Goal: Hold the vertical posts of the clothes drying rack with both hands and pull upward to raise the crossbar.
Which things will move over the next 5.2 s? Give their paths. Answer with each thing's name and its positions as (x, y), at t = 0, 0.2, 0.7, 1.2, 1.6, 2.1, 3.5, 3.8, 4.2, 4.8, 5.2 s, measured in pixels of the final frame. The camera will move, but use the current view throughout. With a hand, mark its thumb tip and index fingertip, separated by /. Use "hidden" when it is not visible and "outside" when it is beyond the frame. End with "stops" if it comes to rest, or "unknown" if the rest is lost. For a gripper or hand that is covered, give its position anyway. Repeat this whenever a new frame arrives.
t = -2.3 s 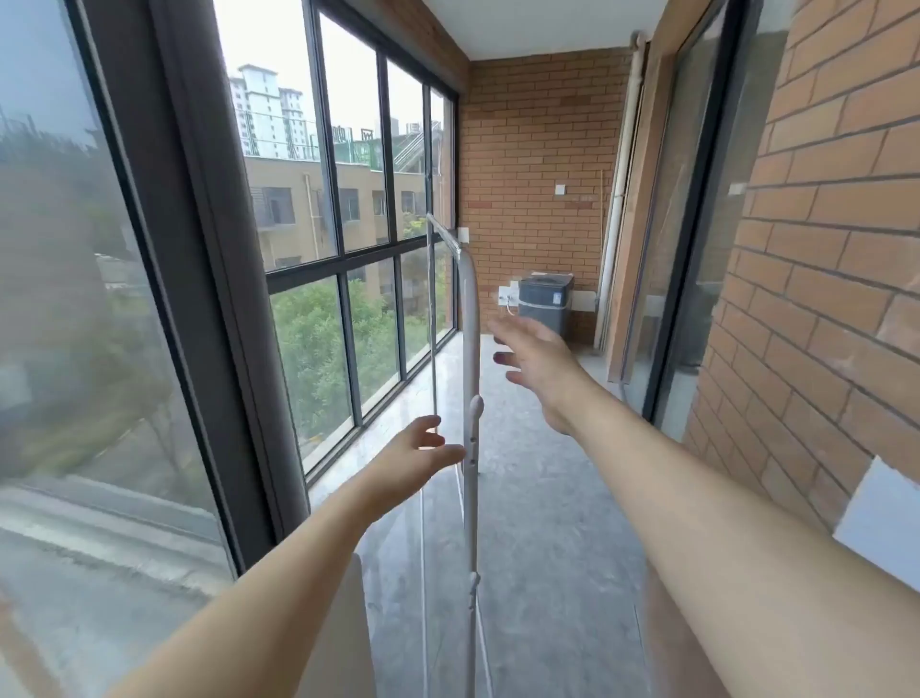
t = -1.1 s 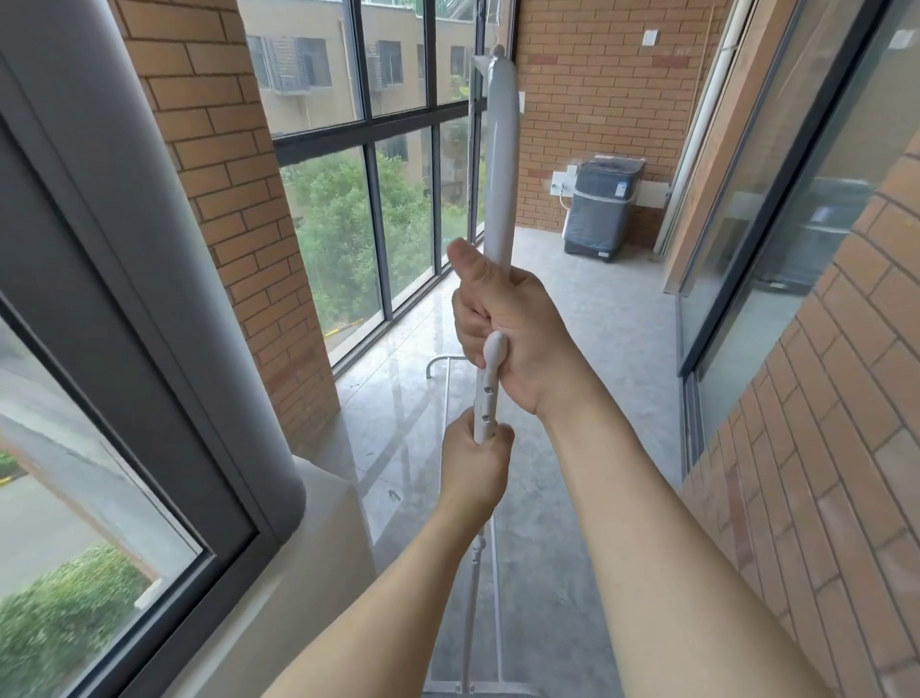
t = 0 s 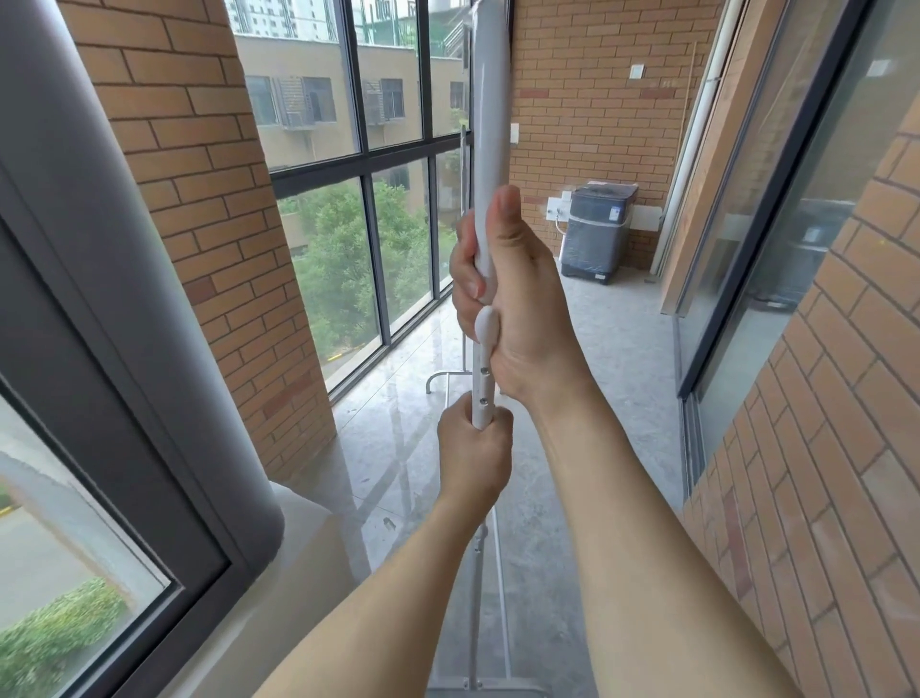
white metal clothes drying rack: (483, 377) (481, 361) (469, 354) (460, 369) (455, 363) (451, 348) (451, 292) (452, 284) (454, 272) (469, 255) (465, 245)
left hand: (496, 415)/(477, 433) (490, 397)/(476, 416) (485, 396)/(468, 416) (475, 406)/(459, 425) (473, 399)/(458, 419) (466, 390)/(454, 407) (462, 338)/(461, 348) (462, 329)/(464, 341) (464, 313)/(465, 326) (474, 299)/(472, 307) (468, 292)/(468, 294)
right hand: (501, 184)/(467, 256) (496, 191)/(465, 253) (477, 190)/(454, 255) (468, 210)/(445, 269) (462, 210)/(440, 271) (460, 210)/(435, 263) (457, 177)/(442, 219) (458, 174)/(444, 215) (458, 171)/(443, 206) (474, 166)/(463, 199) (471, 159)/(458, 188)

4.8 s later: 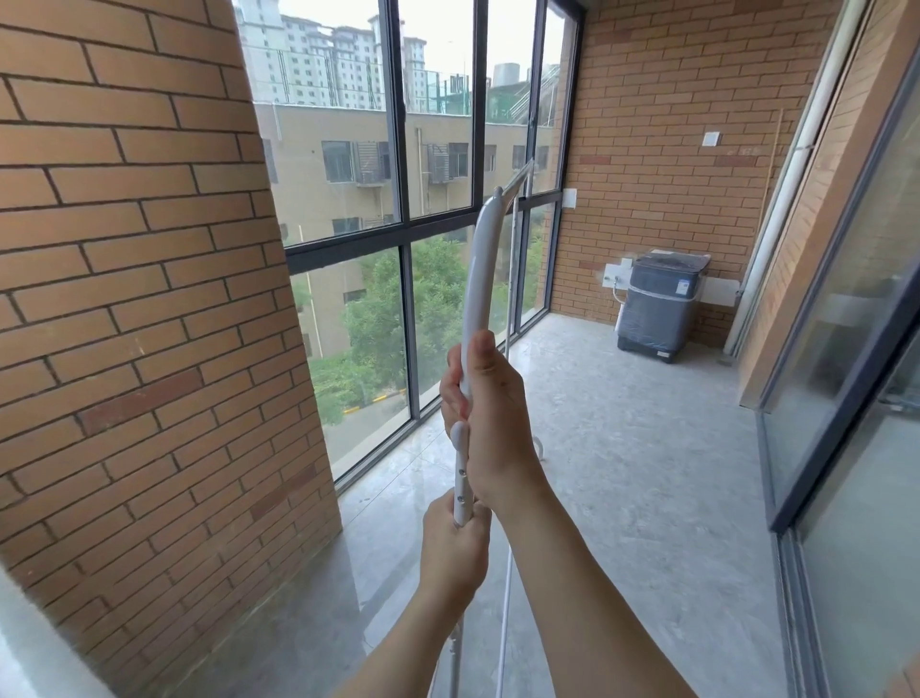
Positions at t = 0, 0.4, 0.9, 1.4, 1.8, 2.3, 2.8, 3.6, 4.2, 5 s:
white metal clothes drying rack: (463, 475) (465, 436) (449, 392) (444, 356) (455, 334) (457, 311) (438, 292) (444, 275) (449, 267) (439, 252)
left hand: (481, 505)/(471, 535) (478, 474)/(472, 492) (463, 430)/(452, 442) (458, 395)/(447, 402) (466, 370)/(459, 379) (467, 345)/(459, 351) (449, 325)/(443, 329) (451, 307)/(448, 311) (456, 297)/(453, 304) (447, 279)/(443, 285)
right hand: (475, 333)/(453, 384) (478, 305)/(455, 346) (459, 276)/(440, 313) (452, 253)/(438, 286) (462, 243)/(451, 274) (463, 230)/(452, 256) (440, 217)/(430, 245) (446, 211)/(438, 233) (452, 207)/(445, 225) (440, 197)/(434, 213)

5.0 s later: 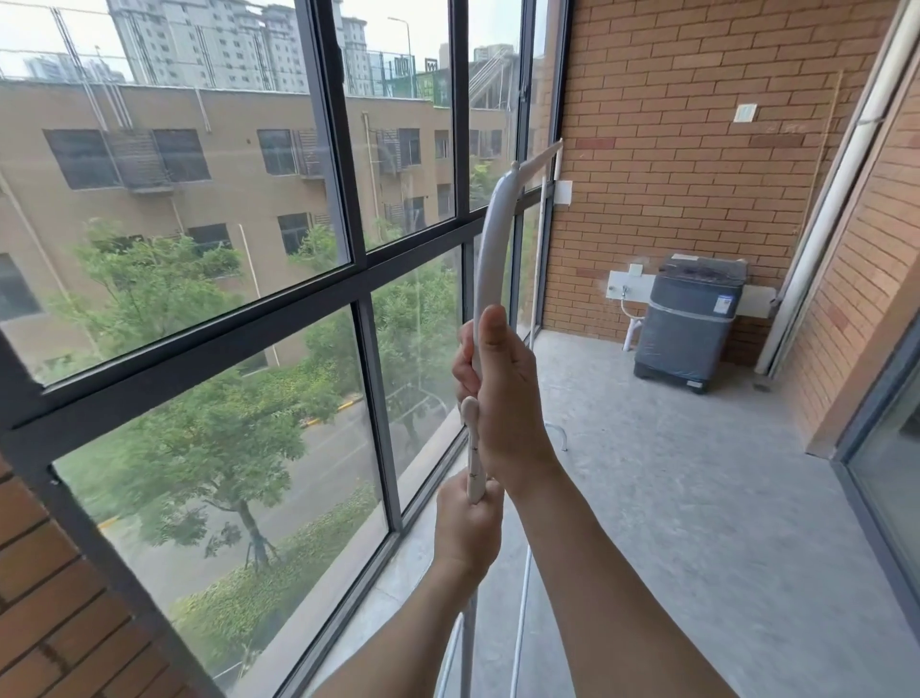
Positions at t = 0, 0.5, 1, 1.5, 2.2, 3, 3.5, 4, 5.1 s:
white metal clothes drying rack: (474, 452) (476, 398) (497, 363) (477, 339) (463, 323) (476, 296) (474, 275) (463, 266) (470, 254)
left hand: (490, 487)/(479, 505) (491, 438)/(482, 454) (506, 399)/(497, 416) (488, 377)/(479, 390) (478, 357)/(468, 364) (490, 332)/(481, 331) (487, 309)/(477, 305) (475, 298)/(466, 297) (483, 283)/(473, 283)
right hand: (488, 306)/(462, 354) (484, 273)/(466, 316) (509, 253)/(491, 288) (483, 240)/(470, 273) (466, 235)/(455, 262) (479, 219)/(471, 242) (476, 206)/(470, 227) (466, 202)/(460, 222) (476, 193)/(470, 212)

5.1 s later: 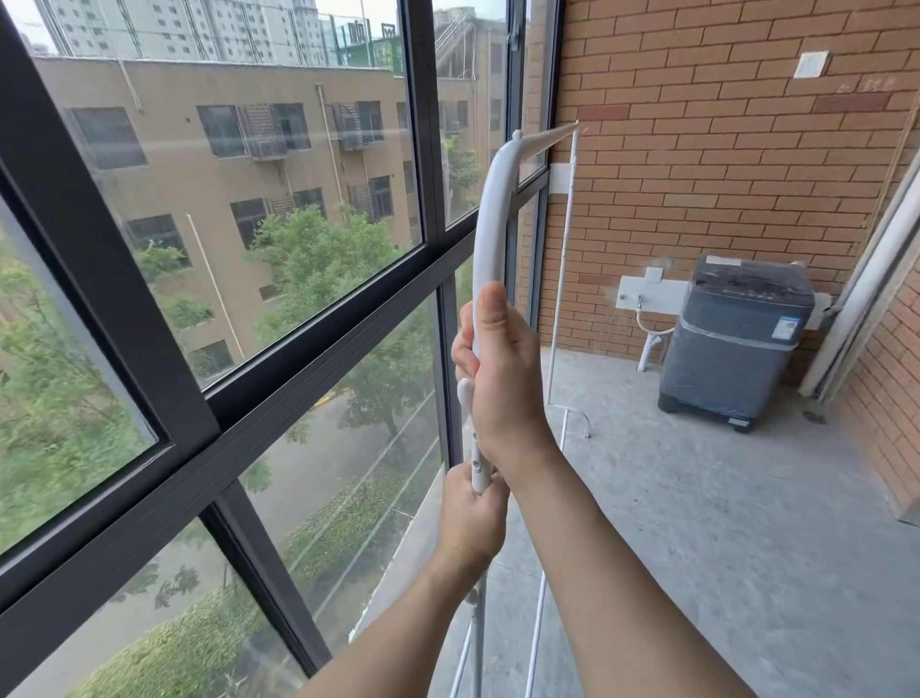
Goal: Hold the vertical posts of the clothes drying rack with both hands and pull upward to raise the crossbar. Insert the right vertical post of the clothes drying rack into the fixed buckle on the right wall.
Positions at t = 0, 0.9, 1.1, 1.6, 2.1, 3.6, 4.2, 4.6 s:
white metal clothes drying rack: (476, 443) (480, 447) (475, 448) (443, 469) (422, 510) (411, 490) (398, 359) (398, 359)
left hand: (504, 475)/(484, 500) (506, 478)/(483, 499) (503, 479)/(478, 500) (482, 496)/(461, 522) (466, 521)/(446, 551) (450, 492)/(438, 524) (480, 570)/(433, 604) (633, 432)/(590, 439)
right hand: (490, 282)/(472, 341) (495, 287)/(476, 348) (487, 284)/(471, 345) (444, 288)/(426, 359) (408, 335)/(391, 400) (387, 343)/(367, 378) (631, 376)/(606, 371) (757, 347)/(753, 347)

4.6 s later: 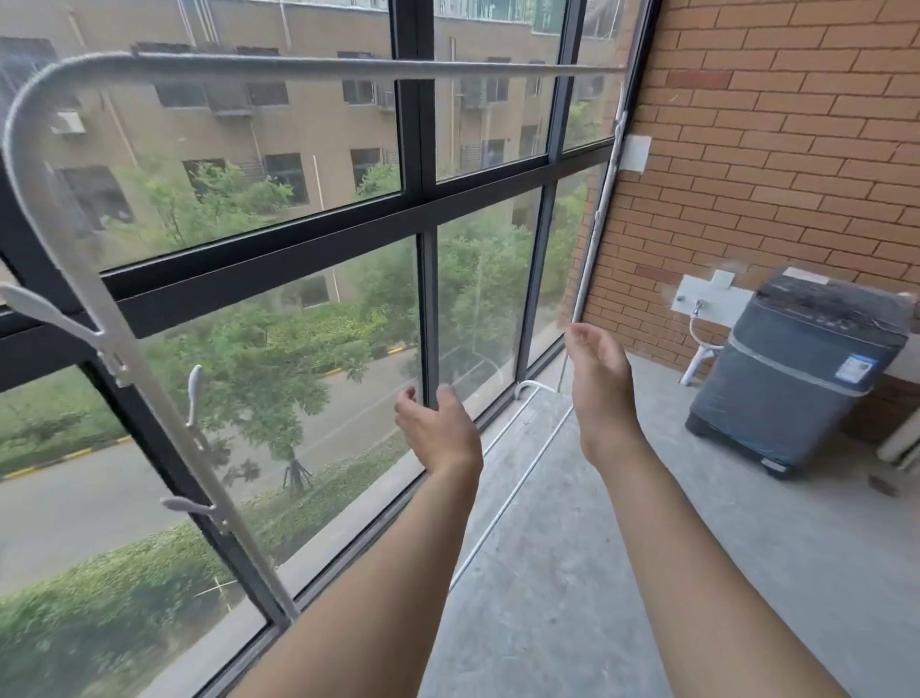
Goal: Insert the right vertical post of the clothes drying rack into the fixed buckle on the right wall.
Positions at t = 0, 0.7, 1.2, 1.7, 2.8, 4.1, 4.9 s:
white metal clothes drying rack: (410, 360) (410, 360) (410, 360) (410, 360) (613, 187) (638, 181) (641, 177)
left hand: (439, 388)/(411, 388) (610, 257)/(609, 261) (617, 216)/(616, 220) (606, 220)/(592, 220) (608, 228)/(613, 225) (631, 218)/(634, 219) (634, 212)/(633, 218)
right hand: (569, 325)/(564, 325) (677, 229)/(674, 228) (664, 187)/(665, 184) (626, 155)/(628, 151) (611, 152)/(626, 154) (640, 144)/(648, 148) (644, 140)/(654, 143)

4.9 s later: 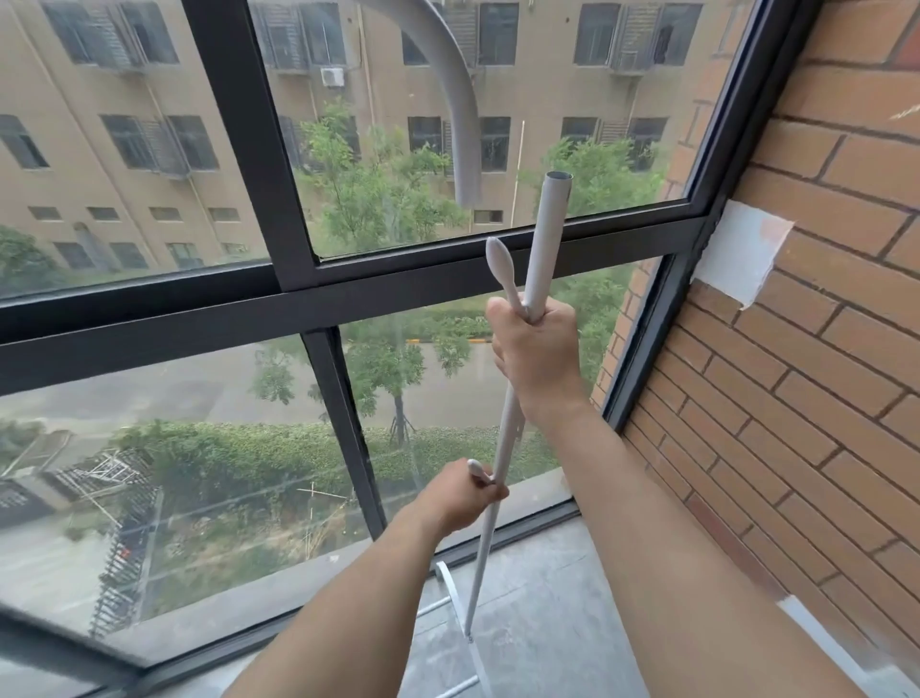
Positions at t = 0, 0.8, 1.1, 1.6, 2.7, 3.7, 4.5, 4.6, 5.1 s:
white metal clothes drying rack: (510, 410) (592, 374) (632, 371) (703, 358) (811, 334) (849, 349) (824, 327) (823, 328) (829, 335)
left hand: (505, 488)/(498, 501) (577, 452)/(571, 462) (611, 442)/(600, 452) (671, 429)/(653, 442) (770, 399)/(761, 398) (798, 412)/(791, 407) (773, 389)/(774, 383) (773, 390)/(772, 383) (785, 391)/(771, 383)
right hand: (490, 308)/(519, 332) (589, 275)/(620, 301) (637, 267)/(662, 292) (722, 260)/(741, 283) (839, 238)/(854, 256) (882, 248)/(911, 265) (857, 235)/(870, 252) stops

